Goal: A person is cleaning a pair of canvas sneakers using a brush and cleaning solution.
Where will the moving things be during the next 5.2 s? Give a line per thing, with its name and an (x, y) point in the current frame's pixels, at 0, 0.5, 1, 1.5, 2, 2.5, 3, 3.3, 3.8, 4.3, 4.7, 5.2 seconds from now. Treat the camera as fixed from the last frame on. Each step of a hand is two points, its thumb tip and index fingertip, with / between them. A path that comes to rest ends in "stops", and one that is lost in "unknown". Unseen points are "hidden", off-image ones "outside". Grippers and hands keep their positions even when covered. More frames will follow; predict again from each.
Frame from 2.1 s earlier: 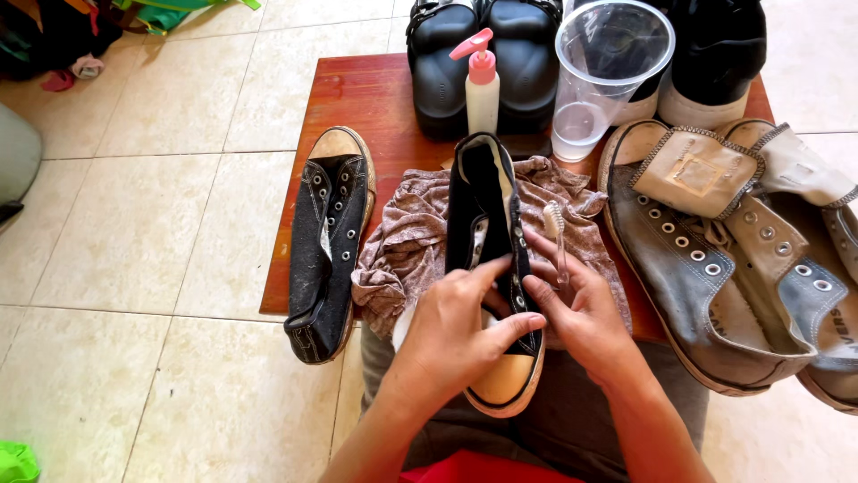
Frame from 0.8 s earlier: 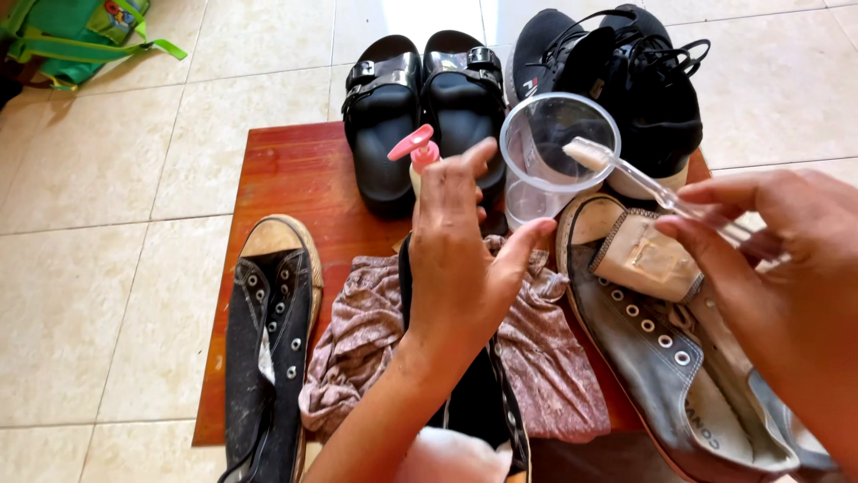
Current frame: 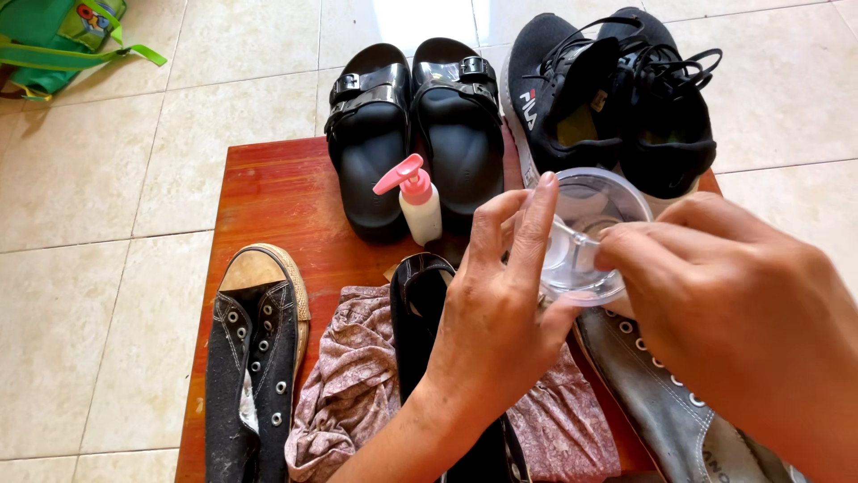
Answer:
clear plastic toothbrush: (590, 246) (560, 255) (641, 274) (633, 291) (631, 250) (631, 290) (553, 443) outside outside outside outside outside
clear plastic cup: (587, 236) (585, 240) (573, 215) (566, 207) (552, 201) stops
black canvas sneaker with white-lined tongue: (449, 389) (449, 389) (449, 389) (449, 389) (449, 389) (465, 412) stops
left hand: (575, 296)/(548, 182) (570, 305)/(549, 191) (576, 290)/(538, 177) (581, 275)/(533, 169) (575, 268)/(522, 154) (546, 479)/(490, 435) (493, 462)/outside (501, 470)/outside (486, 463)/outside (479, 461)/outside (477, 463)/outside (474, 467)/outside
right hand: (638, 251)/(611, 270) (621, 270)/(598, 280) (696, 299)/(665, 316) (679, 328)/(672, 315) (638, 309)/(646, 266) (644, 328)/(646, 296) outside/(560, 442) outside/(574, 469) outside outside outside outside

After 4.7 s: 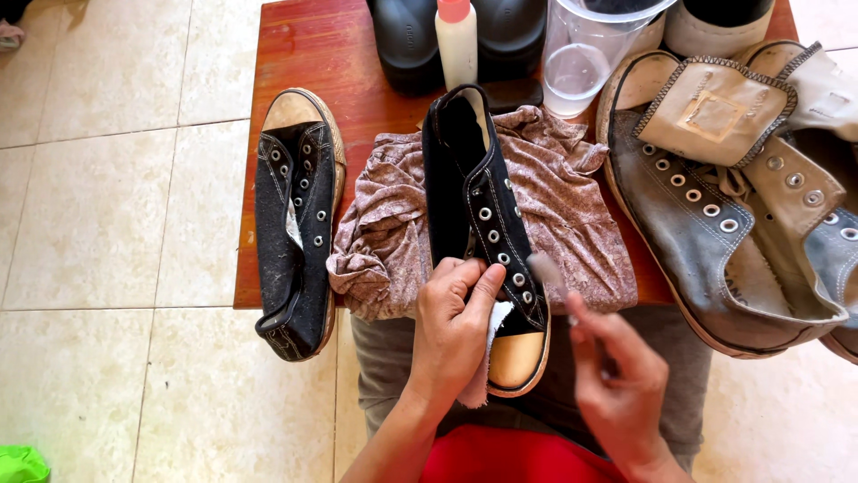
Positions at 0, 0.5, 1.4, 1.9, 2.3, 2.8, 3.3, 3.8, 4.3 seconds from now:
clear plastic toothbrush: (571, 313) (560, 328) (550, 319) (549, 318) (556, 336) (564, 343) (557, 336) (577, 325) (568, 314)
left hand: (497, 269)/(493, 306) (495, 270)/(494, 307) (496, 269)/(489, 308) (496, 272)/(491, 307) (498, 269)/(493, 307) (497, 267)/(491, 304) (497, 262)/(493, 290) stops
right hand: (575, 330)/(569, 300) (566, 345)/(560, 316) (557, 336)/(549, 305) (556, 331)/(545, 298) (563, 352)/(556, 323) (572, 360)/(565, 326) (563, 355)/(558, 316) (583, 347)/(585, 307) (571, 332)/(567, 296)

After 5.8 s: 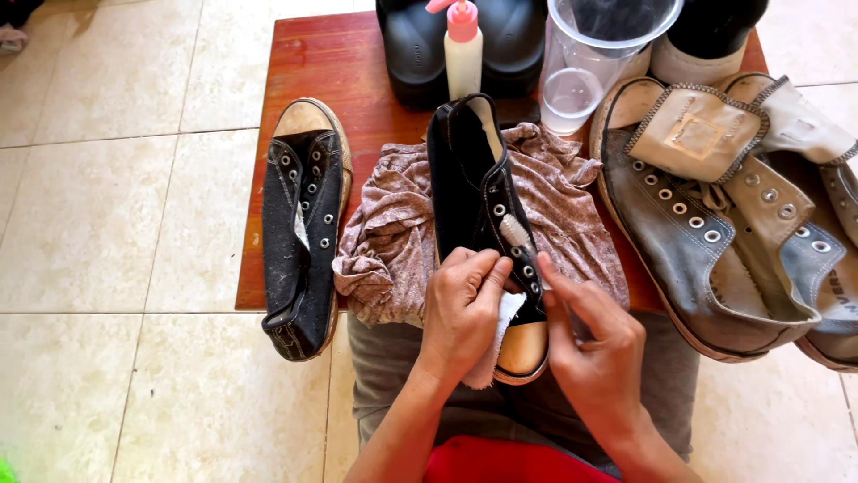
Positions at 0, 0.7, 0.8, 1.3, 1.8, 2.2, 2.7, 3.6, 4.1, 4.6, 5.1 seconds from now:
clear plastic toothbrush: (543, 279) (560, 299) (569, 321) (569, 307) (558, 295) (543, 286) (563, 311) (572, 289) (559, 263) (549, 255) (541, 251)
left hand: (507, 261)/(511, 293) (510, 266)/(508, 297) (510, 266)/(505, 299) (510, 267)/(504, 299) (510, 267)/(497, 301) (505, 278)/(510, 299) (508, 277)/(521, 284) (505, 242)/(491, 284) (504, 246)/(488, 286) (506, 246)/(491, 287) (508, 249)/(495, 285)
right hand: (550, 293)/(539, 259) (568, 312)/(559, 277) (574, 335)/(566, 297) (578, 322)/(566, 287) (569, 311)/(555, 278) (554, 304)/(539, 270) (570, 321)/(559, 288) (575, 309)/(573, 270) (566, 283)/(560, 243) (556, 275)/(547, 239) (546, 266)/(536, 229)

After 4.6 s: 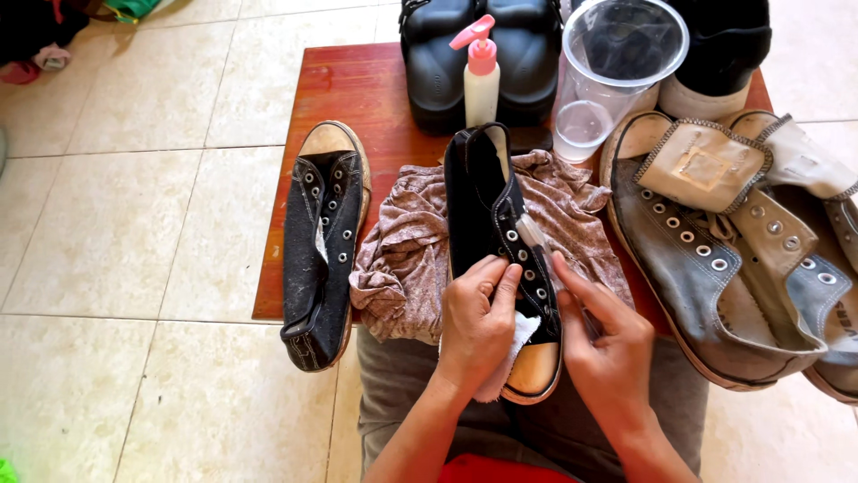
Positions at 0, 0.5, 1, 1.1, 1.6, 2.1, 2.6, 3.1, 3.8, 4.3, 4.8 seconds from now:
clear plastic toothbrush: (556, 275) (548, 270) (551, 286) (543, 266) (547, 274) (561, 281) (557, 267) (548, 291) (553, 275) (535, 268) (542, 261)
left hand: (515, 265)/(500, 303) (517, 267)/(503, 302) (516, 266)/(503, 302) (515, 268)/(505, 300) (515, 267)/(515, 287) (515, 265)/(525, 241) (513, 269)/(524, 249) (509, 270)/(513, 281) (510, 270)/(518, 270) (507, 274)/(507, 227) (508, 274)/(505, 223)
right hand: (563, 294)/(555, 259) (554, 285)/(544, 250) (558, 300)/(550, 263) (548, 280)/(538, 244) (552, 289)/(540, 255) (564, 297)/(556, 261) (563, 283)/(555, 249) (554, 303)/(543, 270) (560, 291)/(551, 254) (544, 281)/(533, 245) (545, 276)/(539, 240)

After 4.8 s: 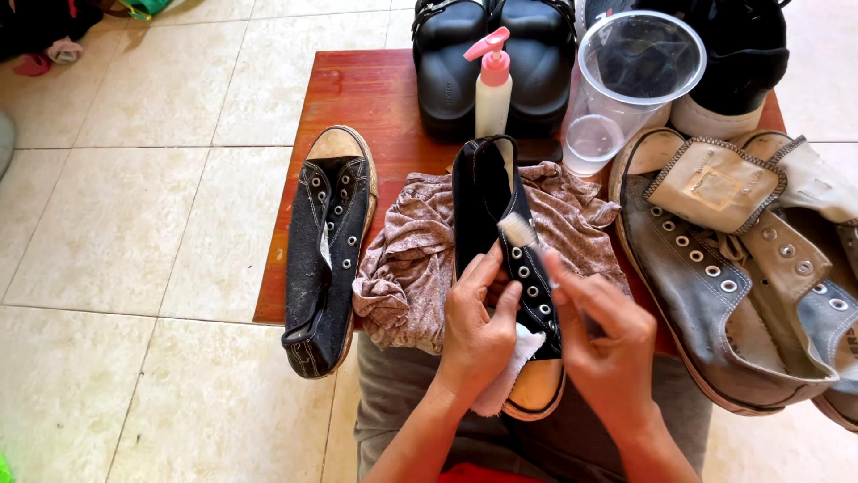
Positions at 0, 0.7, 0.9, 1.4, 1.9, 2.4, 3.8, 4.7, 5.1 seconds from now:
clear plastic toothbrush: (551, 275) (551, 276) (556, 281) (570, 271) (559, 286) (553, 300) (568, 299) (575, 294) (563, 304)
left hand: (515, 286)/(515, 235) (515, 286)/(516, 236) (515, 285)/(515, 236) (515, 284)/(518, 236) (516, 283)/(521, 246) (518, 281)/(523, 285) (516, 281)/(527, 258) (516, 230)/(519, 205) (511, 239)/(512, 212)
right hand: (554, 290)/(549, 254) (557, 291)/(547, 254) (558, 299)/(555, 260) (576, 286)/(570, 248) (566, 302)/(557, 265) (562, 314)/(553, 279) (570, 315)/(567, 276) (580, 314)/(579, 277) (571, 320)/(564, 285)

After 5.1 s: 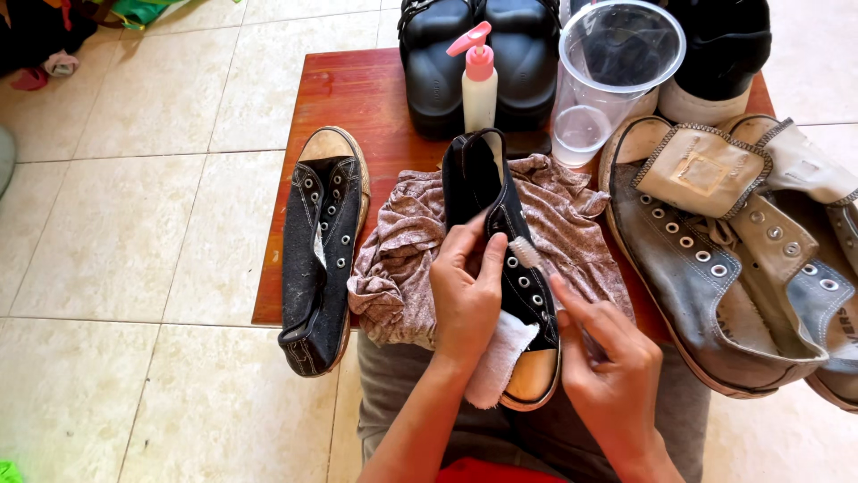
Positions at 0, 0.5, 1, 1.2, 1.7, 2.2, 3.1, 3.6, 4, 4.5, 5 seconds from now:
clear plastic toothbrush: (555, 298) (577, 298) (558, 304) (560, 300) (566, 268) (541, 267) (554, 253) (547, 262) (567, 273) (558, 285) (550, 299)
left hand: (501, 235)/(501, 209) (490, 262)/(514, 268) (496, 262)/(499, 283) (496, 263)/(497, 284) (504, 261)/(502, 282) (506, 263)/(506, 282) (504, 264)/(503, 286) (504, 262)/(504, 286) stops
right hand: (564, 314)/(555, 279) (585, 314)/(577, 277) (567, 319)/(558, 280) (570, 319)/(561, 281) (568, 289)/(556, 254) (549, 281)/(537, 243) (562, 267)/(550, 232) (555, 279)/(543, 239) (571, 293)/(563, 256) (567, 300)/(558, 263) (558, 315)/(550, 279)

